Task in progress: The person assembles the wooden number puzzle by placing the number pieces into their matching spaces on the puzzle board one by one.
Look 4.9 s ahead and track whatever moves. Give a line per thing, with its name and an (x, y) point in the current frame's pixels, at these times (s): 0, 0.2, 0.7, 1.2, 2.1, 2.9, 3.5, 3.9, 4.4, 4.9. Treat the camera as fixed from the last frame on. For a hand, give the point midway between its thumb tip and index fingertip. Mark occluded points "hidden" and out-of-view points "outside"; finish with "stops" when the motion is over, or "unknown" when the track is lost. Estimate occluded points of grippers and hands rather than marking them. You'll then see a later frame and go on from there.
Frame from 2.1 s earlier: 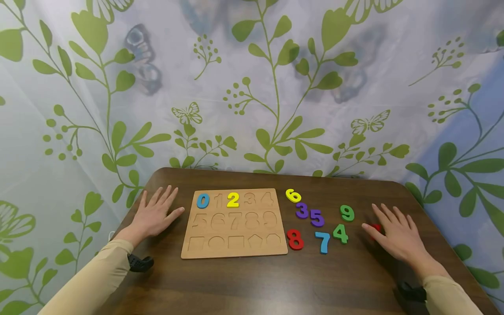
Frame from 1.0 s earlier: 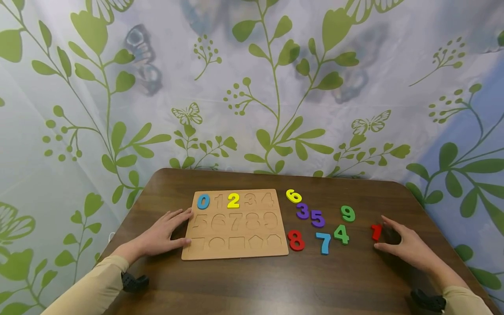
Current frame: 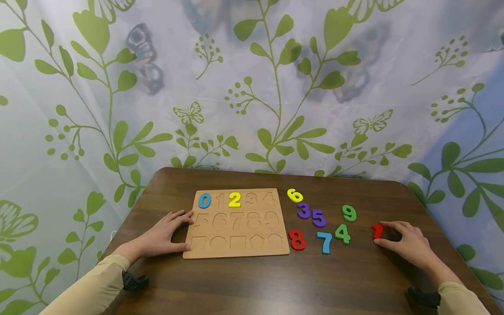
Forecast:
red wooden number 1: (378, 230) (378, 230) (378, 231) (378, 231) (362, 219) (314, 202) (282, 196) (265, 196) (243, 199) (227, 199)
right hand: (385, 231) (385, 231) (385, 231) (385, 232) (367, 222) (319, 206) (286, 199) (270, 198) (246, 202) (231, 202)

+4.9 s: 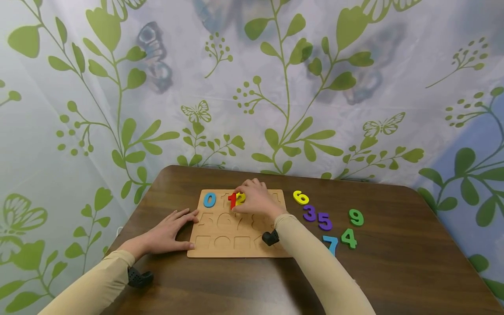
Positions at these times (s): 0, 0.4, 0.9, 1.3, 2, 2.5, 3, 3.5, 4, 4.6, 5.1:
right hand: (236, 202) (230, 201) (229, 201) (229, 200) (229, 199) (248, 186) (288, 186) (318, 195) (324, 210) (318, 215) (314, 214)

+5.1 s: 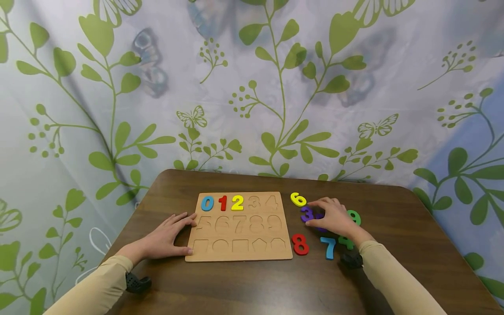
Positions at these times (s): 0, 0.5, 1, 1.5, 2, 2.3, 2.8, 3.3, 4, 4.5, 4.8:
purple wooden number 3: (307, 214) (307, 214) (307, 214) (307, 214) (307, 215) (307, 215) (308, 215) (308, 211) (290, 202) (277, 202) (268, 201)
right hand: (311, 215) (311, 215) (312, 215) (312, 216) (312, 216) (312, 216) (312, 216) (312, 212) (294, 204) (280, 203) (271, 203)

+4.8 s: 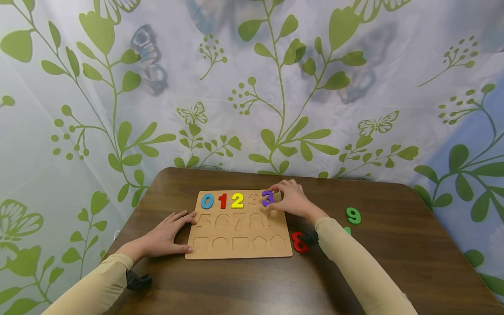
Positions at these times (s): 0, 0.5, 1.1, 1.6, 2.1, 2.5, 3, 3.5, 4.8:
purple wooden number 3: (268, 198) (258, 199) stops
right hand: (271, 201) (261, 201) (258, 201) (258, 202) (258, 201) (258, 201) (267, 193) (288, 186) (335, 205)

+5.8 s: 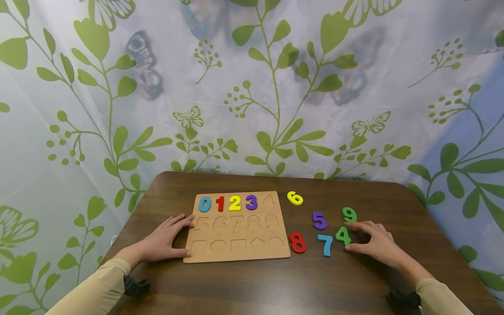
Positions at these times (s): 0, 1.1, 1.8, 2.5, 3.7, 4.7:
green wooden number 4: (343, 235) (344, 235) (343, 235) (343, 235) (334, 218) (294, 201)
right hand: (351, 235) (350, 236) (349, 237) (349, 236) (340, 220) (300, 202)

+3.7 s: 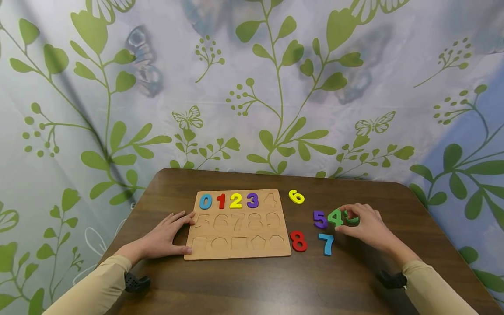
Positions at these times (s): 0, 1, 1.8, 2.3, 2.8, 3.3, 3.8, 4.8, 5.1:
green wooden number 4: (335, 218) (295, 200) (280, 198) (274, 199) stops
right hand: (341, 220) (301, 202) (285, 200) (279, 201) (276, 201) (275, 200) (275, 201) (277, 197) (285, 188)

